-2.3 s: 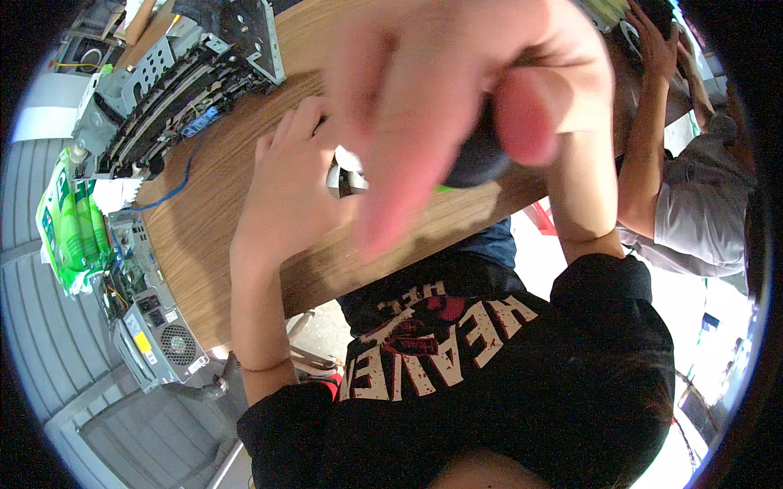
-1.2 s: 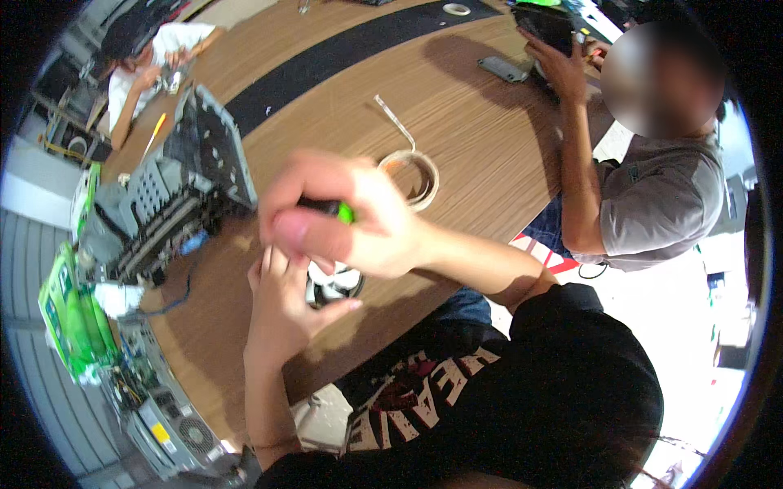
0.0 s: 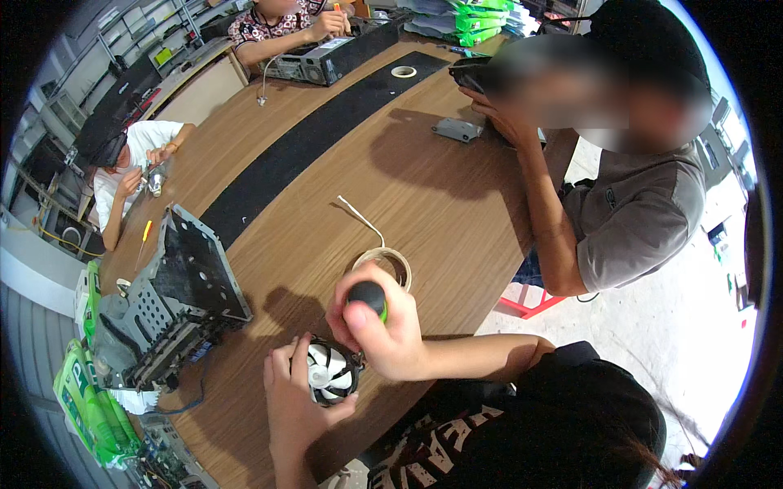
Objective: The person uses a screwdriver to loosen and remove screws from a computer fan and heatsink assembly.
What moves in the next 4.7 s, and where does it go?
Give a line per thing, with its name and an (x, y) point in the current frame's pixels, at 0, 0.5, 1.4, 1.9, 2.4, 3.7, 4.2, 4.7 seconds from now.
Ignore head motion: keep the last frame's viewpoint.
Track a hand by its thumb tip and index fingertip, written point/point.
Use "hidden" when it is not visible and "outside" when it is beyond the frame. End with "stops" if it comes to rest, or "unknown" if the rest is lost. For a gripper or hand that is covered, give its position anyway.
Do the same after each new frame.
green and black screwdriver: (367, 306) (341, 378) (297, 390) (330, 395) (310, 384) (285, 372) (285, 372) (304, 380)
white-bladed fan and heatsink assembly: (327, 370) (331, 384) (306, 383) (330, 353) (298, 364) stops
black smartphone: hidden hidden hidden hidden hidden hidden (546, 363) (527, 326)
left hand: (348, 397)/(307, 339) (336, 397)/(305, 351) (339, 399)/(308, 333) (342, 395)/(300, 330) (321, 398)/(298, 358) (294, 392)/(290, 363) (294, 392)/(286, 358) (314, 397)/(319, 369)
right hand: (334, 315)/(329, 304) (318, 420)/(293, 370) (312, 444)/(326, 424) (288, 424)/(320, 393) (303, 416)/(256, 367) (494, 429)/(491, 426) (559, 390)/(542, 366) (547, 339)/(521, 333)

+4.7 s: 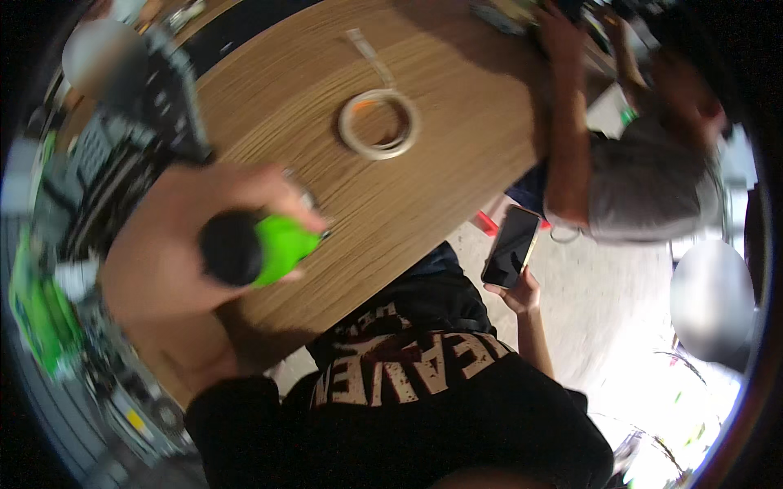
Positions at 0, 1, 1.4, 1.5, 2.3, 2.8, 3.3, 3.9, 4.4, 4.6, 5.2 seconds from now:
green and black screwdriver: (279, 244) (478, 170) (479, 154) (521, 144) (346, 232) (359, 244) (395, 252) (386, 229) (374, 229) (363, 224) (349, 161)
black smartphone: (511, 247) (484, 265) (485, 262) (486, 259) (496, 257) hidden hidden hidden hidden hidden hidden
left hand: (288, 274)/(307, 229) (516, 229)/(542, 179) (516, 222)/(540, 168) (502, 217)/(523, 161) (342, 282)/(365, 236) (355, 289)/(385, 213) (376, 282)/(396, 229) (370, 268)/(400, 201) (365, 268)/(384, 207) (351, 270)/(376, 204) (354, 208)/(337, 169)
right hand: (529, 268)/(502, 252) (503, 259)/(481, 238) (521, 236)/(479, 235) (526, 229)/(480, 230) (524, 239)/(485, 238) (489, 281)/(485, 291) (552, 236)/(547, 246) (584, 197)/(577, 208) (498, 302)/(492, 310) (484, 321)/(478, 328) (477, 182)/(482, 93)

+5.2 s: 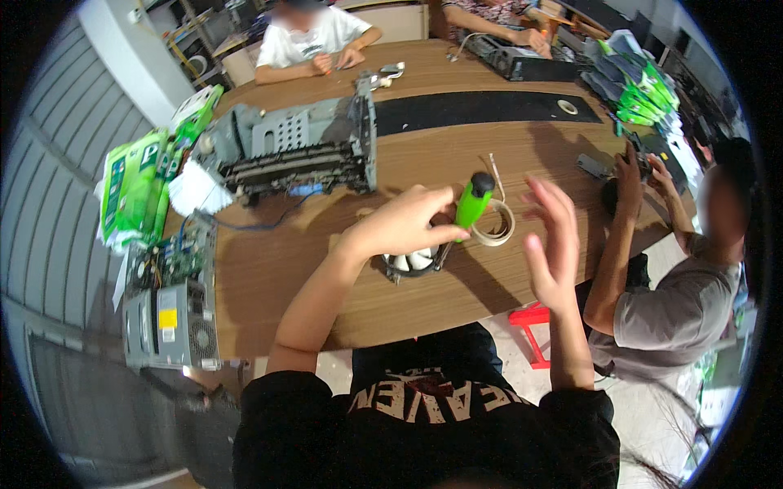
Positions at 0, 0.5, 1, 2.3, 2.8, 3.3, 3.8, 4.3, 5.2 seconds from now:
green and black screwdriver: (469, 214) (451, 222) (447, 235) (492, 230) (501, 222) (499, 240) (494, 235) (507, 245) (498, 240)
left hand: (462, 238)/(460, 217) (438, 251)/(431, 219) (412, 234)/(404, 221) (373, 218)/(381, 215) (364, 214)/(372, 209) (370, 220)/(379, 209) stops
right hand: (526, 233)/(534, 191) (444, 206)/(443, 186) (450, 221)/(458, 196) (525, 224)/(526, 211) (544, 222)/(528, 210) (541, 217)/(528, 223) (544, 217)/(529, 227) (546, 221)/(537, 232) (548, 225)/(517, 227)

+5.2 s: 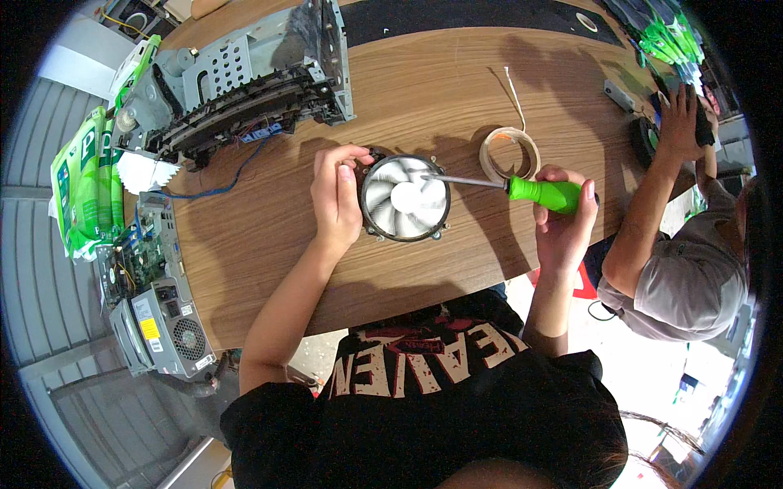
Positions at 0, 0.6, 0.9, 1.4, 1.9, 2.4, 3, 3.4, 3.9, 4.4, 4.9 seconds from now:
green and black screwdriver: (524, 189) (506, 201) (506, 205) (536, 219) (526, 265) (516, 299) (507, 257) (517, 220) (533, 235) (575, 190) (719, 141)
white-bladed fan and heatsink assembly: (405, 198) (405, 198) (406, 196) (403, 202) (404, 202) (403, 203) (400, 204) (401, 206) (401, 220) (407, 228) (407, 228)
right hand: (591, 183)/(549, 175) (562, 183)/(527, 181) (567, 191)/(529, 186) (597, 196)/(558, 193) (594, 232)/(555, 227) (575, 267)/(539, 250) (565, 249)/(544, 238) (584, 238)/(550, 226) (597, 231)/(571, 228) (614, 238)/(596, 198) (556, 189)/(570, 165)

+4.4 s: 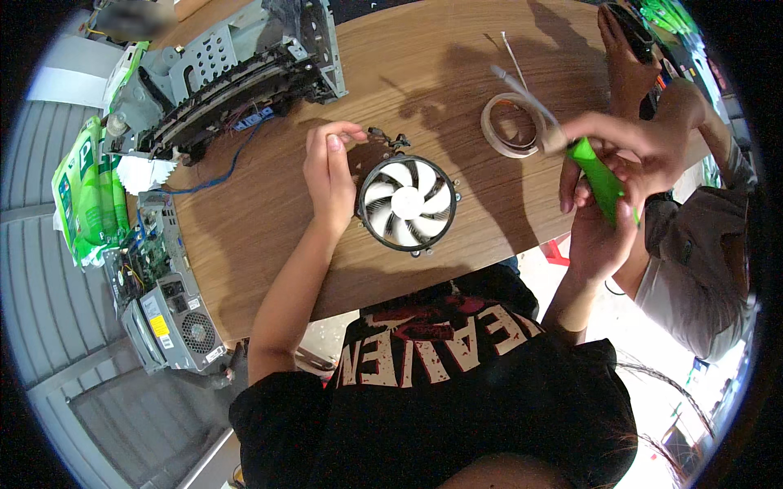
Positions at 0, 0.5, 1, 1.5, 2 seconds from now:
roll of masking tape with a loose end: (513, 125) (513, 125) (507, 120) (542, 116) (536, 127)
left hand: (332, 133)/(354, 128) (328, 133)/(351, 131) (311, 135)/(337, 140) (301, 129)/(326, 132) (303, 124)/(329, 128)
right hand: (630, 206)/(608, 163) (565, 155)/(578, 130) (517, 161)/(527, 138) (528, 153)/(539, 149) (534, 154)/(527, 153)

